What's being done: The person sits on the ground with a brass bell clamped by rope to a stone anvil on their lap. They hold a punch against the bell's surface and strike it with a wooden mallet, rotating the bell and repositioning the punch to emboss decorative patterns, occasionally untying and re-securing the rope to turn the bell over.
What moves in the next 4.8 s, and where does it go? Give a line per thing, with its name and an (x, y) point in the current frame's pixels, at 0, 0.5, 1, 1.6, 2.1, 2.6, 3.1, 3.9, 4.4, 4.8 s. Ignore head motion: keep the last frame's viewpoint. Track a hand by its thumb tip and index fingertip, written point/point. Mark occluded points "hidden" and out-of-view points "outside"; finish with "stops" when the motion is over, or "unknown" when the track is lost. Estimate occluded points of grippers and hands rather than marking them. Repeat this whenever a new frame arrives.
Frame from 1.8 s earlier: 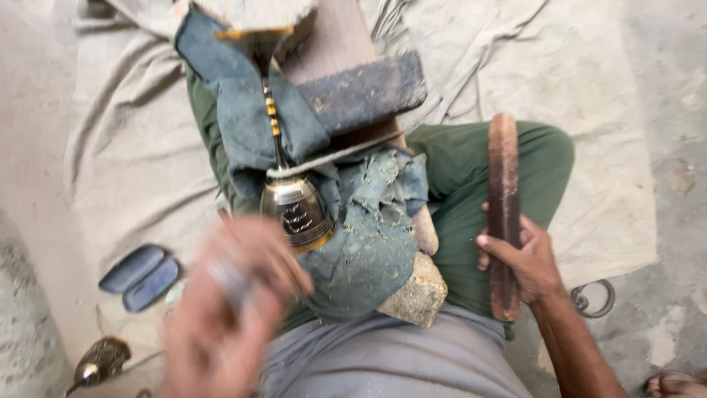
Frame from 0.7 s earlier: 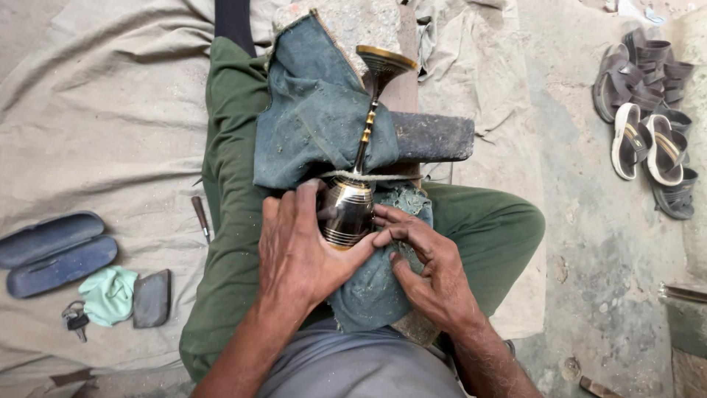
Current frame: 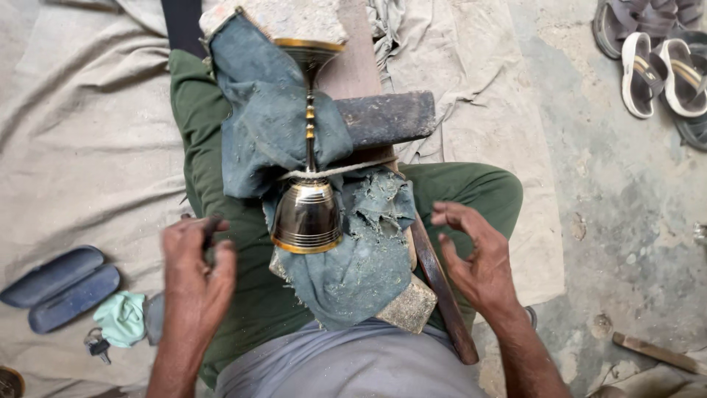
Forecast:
long wooden mallet stick: (442, 287) (454, 271) (542, 189) (444, 145) (441, 122) (540, 203) (400, 40) (559, 200) (497, 256) (523, 292)
dark metal punch: (210, 229) (256, 170) (310, 165) (323, 171) (299, 167) (318, 177) (269, 168) (370, 206) (360, 225) (344, 247)
left hand: (237, 235)/(229, 216) (279, 194)/(273, 172) (312, 202)/(308, 154) (321, 207)/(316, 159) (315, 197)/(291, 158) (329, 200)/(329, 168) (302, 191)/(275, 179) (331, 207)/(353, 198) (330, 219)/(353, 221) (323, 235)/(342, 236)
right hand: (436, 244)/(430, 222) (452, 289)/(464, 233) (483, 262)/(503, 206) (492, 202)/(501, 174) (510, 166)/(519, 135) (486, 247)/(503, 228) (454, 91)/(447, 57) (509, 265)/(527, 256) (482, 274)/(506, 275) (483, 276)/(513, 273)

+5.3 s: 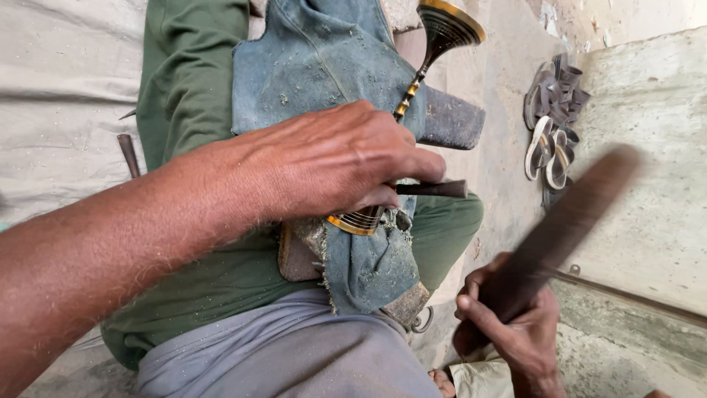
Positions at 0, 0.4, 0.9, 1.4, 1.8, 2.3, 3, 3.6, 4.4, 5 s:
long wooden mallet stick: (549, 245) (488, 255) (568, 293) (595, 281) (508, 140) (470, 69) (480, 101) (508, 214) (600, 205) (590, 55)
dark metal punch: (429, 189) (431, 195) (428, 206) (417, 195) (391, 155) (360, 143) (351, 141) (435, 156) (425, 156) (360, 122)
left hand: (397, 213)/(435, 176) (397, 215)/(440, 189) (397, 220)/(440, 199) (388, 217)/(436, 192) (379, 187)/(394, 140) (363, 184)/(351, 135) (365, 177)/(352, 138) (401, 191)/(433, 142) (395, 190)/(423, 148) (371, 165)/(358, 122)
right hand: (468, 296)/(491, 272) (453, 290)/(476, 274) (470, 284)/(489, 279) (482, 272)/(503, 262) (522, 217)/(547, 148) (507, 147)/(498, 82) (538, 156)/(534, 108) (470, 260)/(488, 237) (513, 227)/(520, 212) (517, 124)/(519, 51)

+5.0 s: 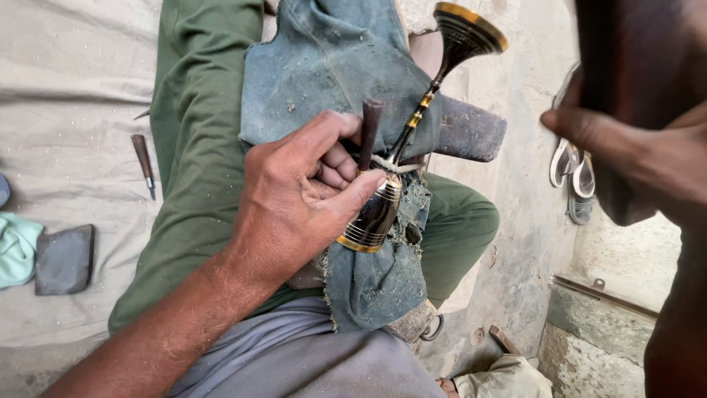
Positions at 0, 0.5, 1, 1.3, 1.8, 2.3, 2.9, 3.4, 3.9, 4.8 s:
black and gold brass goblet-shaped bell: (395, 153) (395, 153) (395, 153) (395, 153) (395, 153) (395, 153) (395, 153) (395, 153) (375, 142) (312, 122)
long wooden mallet stick: (630, 66) (675, 85) (572, 29) (497, 62) (511, 99) (521, 168) (527, 252) (538, 257) (420, 225) (386, 204)
dark metal punch: (368, 135) (342, 130) (336, 136) (381, 128) (385, 133) (427, 155) (446, 225) (457, 200) (333, 168) (274, 150)
left hand: (378, 180)/(365, 134) (368, 164)/(341, 147) (373, 165)/(338, 151) (387, 176)/(369, 138) (391, 178)/(375, 137) (409, 196)/(421, 152) (406, 231)/(424, 212) (415, 207)/(460, 198) (345, 189)/(333, 152) (313, 191)/(273, 131)
right hand: (542, 139)/(547, 59) (558, 135)/(575, 115) (557, 119)/(526, 25) (554, 110)/(521, 31) (583, 152)/(575, 75) (532, 229)/(556, 186) (484, 248)/(507, 238) (467, 250)/(488, 245) (405, 228)/(421, 200) (379, 207)/(388, 180)

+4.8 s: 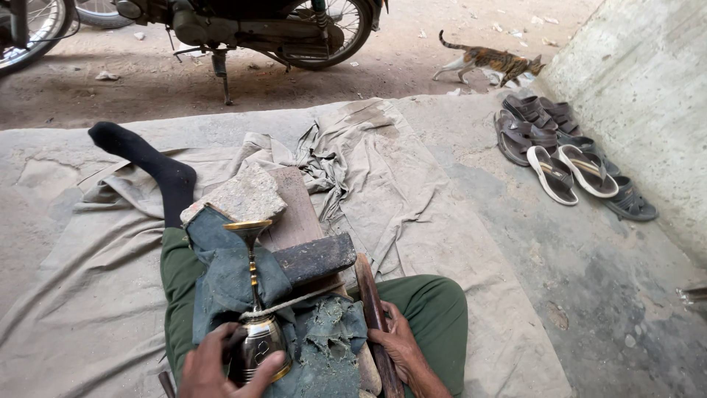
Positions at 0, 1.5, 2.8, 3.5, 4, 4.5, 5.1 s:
long wooden mallet stick: (378, 326) (438, 256) (348, 252) (424, 271) (418, 348) (405, 355) (409, 383)
dark metal punch: (233, 338) (233, 336) (269, 321) (309, 313) (330, 339) (326, 335) (330, 357)
left hand: (273, 353)/(232, 325) (258, 345)/(238, 322) (280, 343)/(261, 316) (296, 346)/(298, 318) (297, 344)/(316, 341) (293, 339)/(322, 329) (299, 349)/(325, 355)
right hand: (368, 333)/(372, 304) (416, 311)/(418, 264) (384, 294)/(366, 257) (405, 338)/(405, 299) outside/(412, 380) (402, 397)/(411, 363) outside/(417, 377)

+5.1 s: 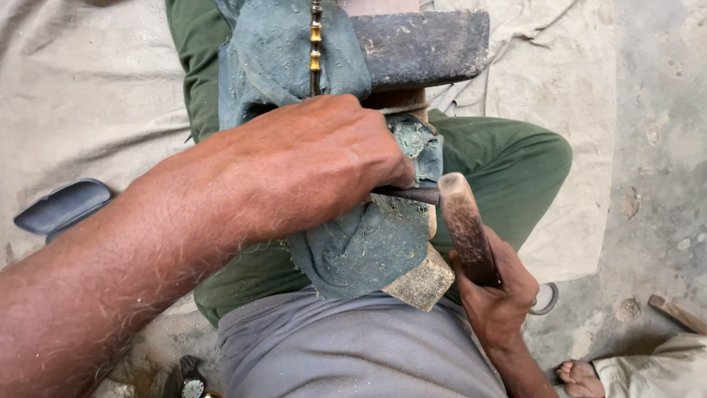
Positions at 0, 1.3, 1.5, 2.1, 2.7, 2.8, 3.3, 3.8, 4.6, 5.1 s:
long wooden mallet stick: (468, 232) outside (363, 30) outside (527, 181) (571, 179) (502, 202) outside outside (395, 73)
dark metal punch: (409, 193) (255, 128) (268, 125) (289, 94) (392, 135) (394, 139) (398, 169) (327, 100) (282, 108) (272, 155)
left hand: (368, 173)/(399, 188) (305, 142)/(265, 142) (312, 140)/(272, 130) (321, 135)/(294, 80) (353, 168)/(397, 113) (350, 169)/(397, 119) (344, 168)/(394, 156) (325, 149)/(312, 88) (312, 149)/(275, 110) (304, 153)/(267, 157)
right hand: (455, 256)/(482, 230) (476, 22)/outside (501, 33)/outside (546, 110)/(576, 77) (470, 247)/(492, 224) (479, 243)/(501, 222) (481, 226)/(498, 217) (544, 111)/(571, 23) (413, 44)/outside (488, 50)/(513, 14)

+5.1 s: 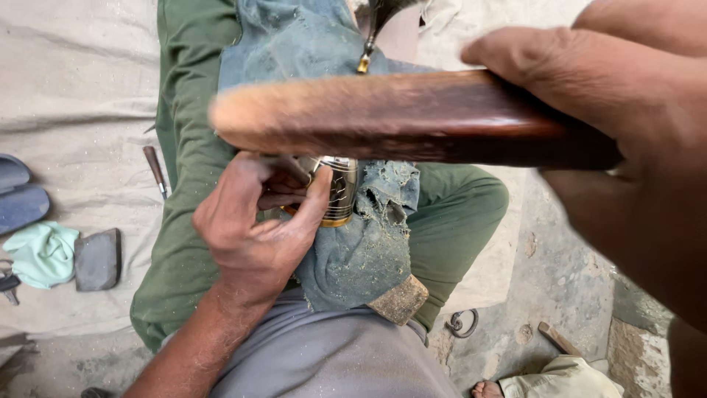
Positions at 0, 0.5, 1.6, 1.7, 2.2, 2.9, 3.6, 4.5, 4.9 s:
long wooden mallet stick: (414, 119) (553, 135) (516, 115) (468, 119) (455, 45) (341, 19) (508, 72) (415, 91) (428, 135)
dark metal punch: (294, 168) (371, 106) (377, 134) (367, 133) (320, 125) (284, 148) (328, 136) (335, 126) (362, 132)
left hand: (322, 171)/(291, 170) (361, 158)/(370, 100) (353, 173)/(372, 119) (348, 171)/(364, 116) (329, 173)/(322, 119) (315, 181)/(282, 149) (348, 163)/(326, 128) (347, 160)/(333, 135) (360, 164)/(361, 126)
right hand: (493, 120)/(509, 99) (476, 221)/(497, 173) (486, 181)/(493, 153) (489, 169)/(493, 144) (501, 127)/(493, 78) (476, 105)/(427, 35) (508, 126)/(528, 66) (503, 158)/(493, 122) (487, 176)/(487, 156)

